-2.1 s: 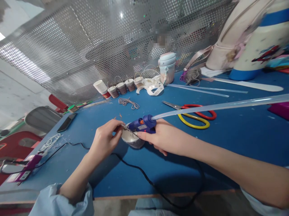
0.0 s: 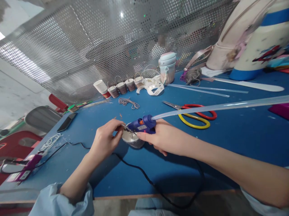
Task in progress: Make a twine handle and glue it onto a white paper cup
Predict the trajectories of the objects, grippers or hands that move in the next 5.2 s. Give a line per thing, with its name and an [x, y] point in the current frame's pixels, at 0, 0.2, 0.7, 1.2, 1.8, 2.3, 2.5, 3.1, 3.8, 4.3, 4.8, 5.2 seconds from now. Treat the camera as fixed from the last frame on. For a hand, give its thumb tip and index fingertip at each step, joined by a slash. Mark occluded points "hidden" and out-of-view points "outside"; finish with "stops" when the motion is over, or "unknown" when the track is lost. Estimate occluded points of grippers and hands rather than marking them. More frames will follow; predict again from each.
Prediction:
twine-wrapped paper cup with handle: [133, 137] [133, 137] [133, 137] [133, 138] [134, 136] [133, 137] [133, 136] [132, 137] [134, 135] [134, 132] [136, 133] [138, 136]
blue hot glue gun: [144, 125] [145, 124] [143, 125] [146, 122] [166, 95] [160, 107] stops
left hand: [121, 127]/[125, 128] [121, 127]/[126, 127] [121, 128]/[125, 127] [121, 128]/[126, 128] [121, 128]/[125, 128] [121, 128]/[126, 128] [121, 127]/[126, 128] [121, 128]/[126, 129] [120, 131]/[124, 124] [130, 143]/[133, 120] [138, 143]/[133, 124] [140, 148]/[136, 127]
right hand: [139, 134]/[150, 143] [139, 133]/[149, 141] [139, 134]/[149, 143] [139, 132]/[151, 142] [154, 105]/[158, 111] [155, 110]/[157, 111] [156, 111]/[159, 114] [146, 146]/[148, 129] [137, 144]/[135, 118] [143, 138]/[129, 115] [140, 121]/[136, 116] [140, 121]/[136, 123]

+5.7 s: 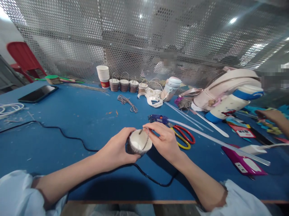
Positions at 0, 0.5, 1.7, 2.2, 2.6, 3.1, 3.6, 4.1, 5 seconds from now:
twine-wrapped paper cup with handle: [139, 143] [139, 143] [130, 128] [135, 129] [134, 131] [135, 136] [135, 136] [136, 129] [134, 133]
left hand: [137, 154]/[139, 133] [138, 155]/[140, 135] [135, 137]/[124, 123] [134, 138]/[130, 125] [136, 140]/[128, 124] [137, 144]/[132, 129] [136, 145]/[131, 129] [132, 138]/[131, 120] [134, 144]/[135, 122]
right hand: [146, 129]/[141, 130] [145, 129]/[140, 130] [137, 137]/[139, 119] [143, 129]/[141, 119] [144, 130]/[142, 124] [147, 126]/[143, 127] [147, 127]/[143, 127] [139, 138]/[139, 120] [145, 132]/[137, 125]

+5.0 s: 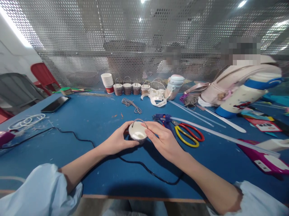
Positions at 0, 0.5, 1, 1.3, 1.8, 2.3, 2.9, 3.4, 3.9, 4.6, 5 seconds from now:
twine-wrapped paper cup with handle: [138, 133] [139, 140] [145, 147] [145, 147] [145, 147] [143, 148] [140, 147] stops
left hand: [138, 143]/[138, 123] [137, 147]/[139, 127] [139, 154]/[143, 136] [139, 154]/[144, 137] [139, 154]/[145, 137] [139, 134]/[143, 134] [139, 134]/[139, 134] [138, 134]/[139, 134] [140, 133]/[142, 135] [135, 134]/[142, 135] [138, 134]/[140, 135]
right hand: [147, 131]/[139, 125] [150, 127]/[144, 124] [147, 132]/[143, 134] [146, 132]/[143, 135] [146, 132]/[143, 134] [145, 131]/[141, 134] [140, 130]/[138, 133] stops

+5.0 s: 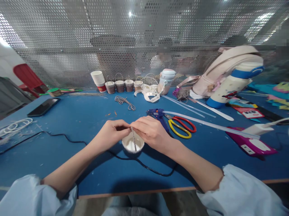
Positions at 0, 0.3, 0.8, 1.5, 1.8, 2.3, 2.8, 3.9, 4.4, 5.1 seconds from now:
twine-wrapped paper cup with handle: [133, 143] [132, 143] [129, 131] [129, 127] [129, 126] [127, 126] [128, 126] [117, 117] stops
left hand: [131, 130]/[134, 131] [129, 130]/[132, 134] [124, 122]/[126, 123] [123, 134]/[126, 116] [132, 135]/[129, 119] [130, 134]/[124, 118] [135, 136]/[128, 119] [116, 124]/[113, 108] [99, 121]/[95, 109] [81, 169]/[81, 155]
right hand: [133, 128]/[130, 129] [132, 128]/[128, 127] [136, 127]/[132, 122] [135, 135]/[133, 115] [137, 134]/[134, 115] [133, 136]/[133, 117] [135, 133]/[135, 115] [133, 134]/[133, 121] [134, 141]/[130, 134] [193, 152]/[187, 148]

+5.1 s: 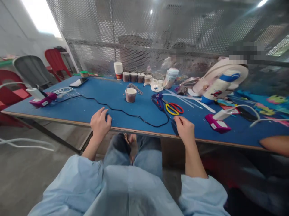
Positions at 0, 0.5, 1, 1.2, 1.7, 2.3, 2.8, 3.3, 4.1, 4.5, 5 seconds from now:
twine-wrapped paper cup with handle: [131, 95] [131, 95] [131, 95] [131, 95] [131, 95] [131, 95] [131, 95] [132, 94] [133, 92] [136, 89] [138, 86]
left hand: [109, 115]/[109, 109] [108, 115]/[109, 110] [107, 116]/[110, 112] [107, 116]/[110, 112] [108, 116]/[110, 112] [108, 116]/[109, 112] [117, 106]/[116, 98] [127, 96]/[130, 91] [127, 94]/[129, 88] [130, 98]/[131, 92] [129, 90]/[128, 96]
right hand: [177, 117]/[174, 118] [177, 118]/[175, 118] [178, 118]/[175, 119] [178, 118]/[175, 119] [177, 119]/[175, 119] [177, 119]/[175, 119] [172, 116]/[169, 116] [133, 98]/[134, 91] [132, 96]/[134, 88] [136, 89]/[138, 85] [139, 86]/[141, 85]

